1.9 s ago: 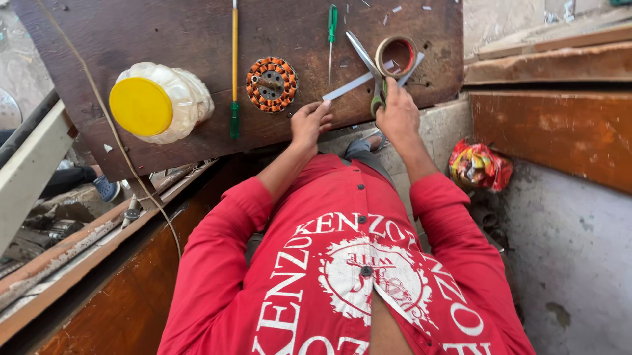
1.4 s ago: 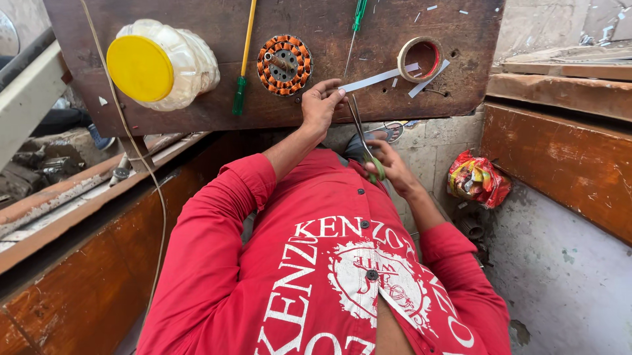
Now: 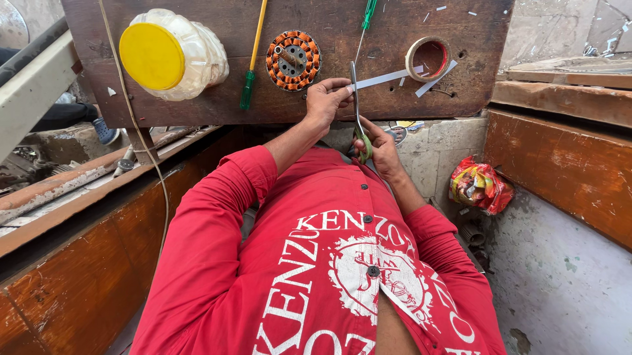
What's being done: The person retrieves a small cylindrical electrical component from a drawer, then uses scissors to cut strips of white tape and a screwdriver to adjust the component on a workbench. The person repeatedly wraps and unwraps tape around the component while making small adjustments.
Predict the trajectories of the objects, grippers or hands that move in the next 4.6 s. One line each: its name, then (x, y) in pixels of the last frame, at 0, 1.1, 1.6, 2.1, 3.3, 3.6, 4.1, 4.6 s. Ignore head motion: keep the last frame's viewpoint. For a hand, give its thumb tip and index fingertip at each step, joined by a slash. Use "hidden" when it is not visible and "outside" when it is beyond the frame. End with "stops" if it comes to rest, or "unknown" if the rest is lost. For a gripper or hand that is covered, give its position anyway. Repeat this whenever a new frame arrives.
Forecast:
copper-wound motor stator with shaft: (293, 60) (293, 60) (293, 60) (293, 60) (337, 82) stops
green-handled scissors: (357, 118) (392, 78) stops
small white tape piece: hidden (368, 107) (373, 103) (363, 103) (348, 91) (347, 89) (343, 87) (345, 82)
left hand: (349, 89)/(350, 82) (364, 110)/(365, 87) (368, 107)/(364, 73) (359, 101)/(352, 74) (343, 93)/(344, 69) (342, 94)/(344, 73) (339, 93)/(343, 74) (339, 87)/(341, 71)
right hand: (357, 142)/(359, 116) (373, 110)/(370, 104) (378, 103)/(375, 97) (368, 108)/(366, 93) (351, 95)/(353, 91) (352, 95)/(351, 89) (349, 92)/(349, 87) (349, 90)/(350, 84)

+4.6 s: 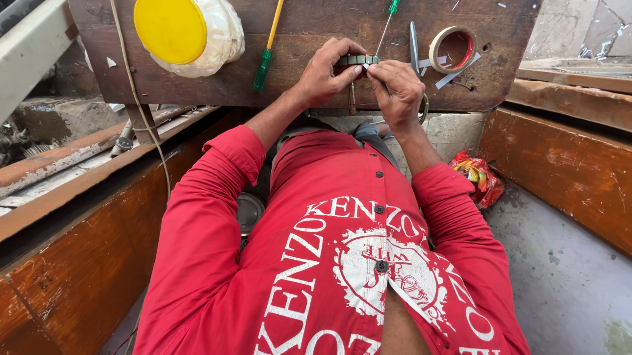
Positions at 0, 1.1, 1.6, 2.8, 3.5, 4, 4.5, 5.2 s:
copper-wound motor stator with shaft: (357, 62) (359, 65) (356, 66) (350, 65) (343, 83) (357, 75) (356, 78) (361, 50)
left hand: (358, 70)/(361, 54) (361, 74)/(364, 59) (359, 76)/(363, 57) (345, 77)/(358, 60) (343, 92)/(348, 69) (355, 92)/(353, 69) (354, 91)/(362, 65) (358, 63)/(364, 39)
right hand: (369, 75)/(371, 68) (369, 75)/(367, 70) (366, 74)/(368, 66) (359, 83)/(355, 72) (354, 92)/(362, 67) (366, 88)/(370, 64) (368, 86)/(373, 64) (372, 59)/(379, 50)

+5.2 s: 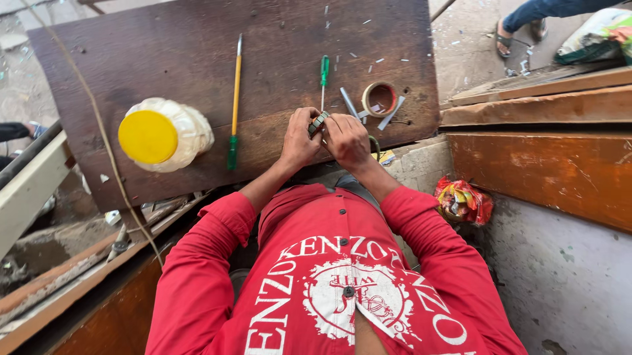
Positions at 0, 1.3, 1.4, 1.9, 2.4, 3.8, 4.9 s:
copper-wound motor stator with shaft: (318, 123) (337, 149) (332, 154) (322, 146) (314, 142) (305, 137) (311, 139)
small green-handled screwdriver: (324, 84) (315, 73) (332, 56) (355, 104) (353, 106) (331, 110) (343, 139)
left hand: (319, 133)/(317, 115) (301, 159)/(305, 147) (302, 157)/(306, 143) (309, 146)/(306, 133) (309, 144)/(306, 131) (328, 137)/(322, 125) (326, 139)/(325, 125)
right hand: (326, 128)/(328, 120) (316, 98)/(320, 98) (325, 89)/(324, 90) (326, 125)/(329, 120) (327, 123)/(331, 117) (326, 124)/(330, 121) (332, 132)/(336, 131)

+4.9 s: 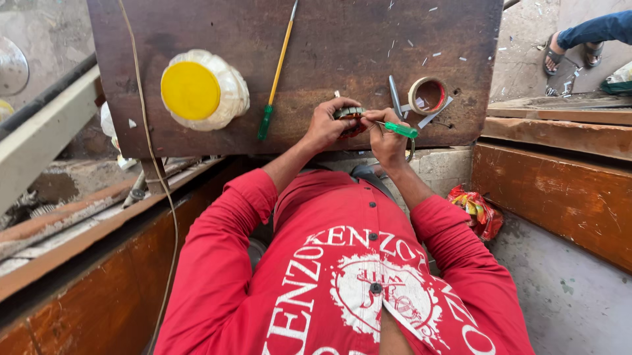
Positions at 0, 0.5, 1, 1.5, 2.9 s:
copper-wound motor stator with shaft: (349, 118) (355, 118) (351, 115) (370, 116) (370, 116)
small green-handled screwdriver: (387, 125) (377, 85) (369, 83) stops
left hand: (355, 120)/(357, 105) (344, 123)/(341, 96) (336, 122)/(330, 95) (334, 125)/(322, 94) (278, 169)/(271, 161)
right hand: (365, 115)/(370, 114) (374, 112)/(375, 105) (419, 89)/(420, 81) (440, 120)/(445, 113) (369, 272)/(372, 268)

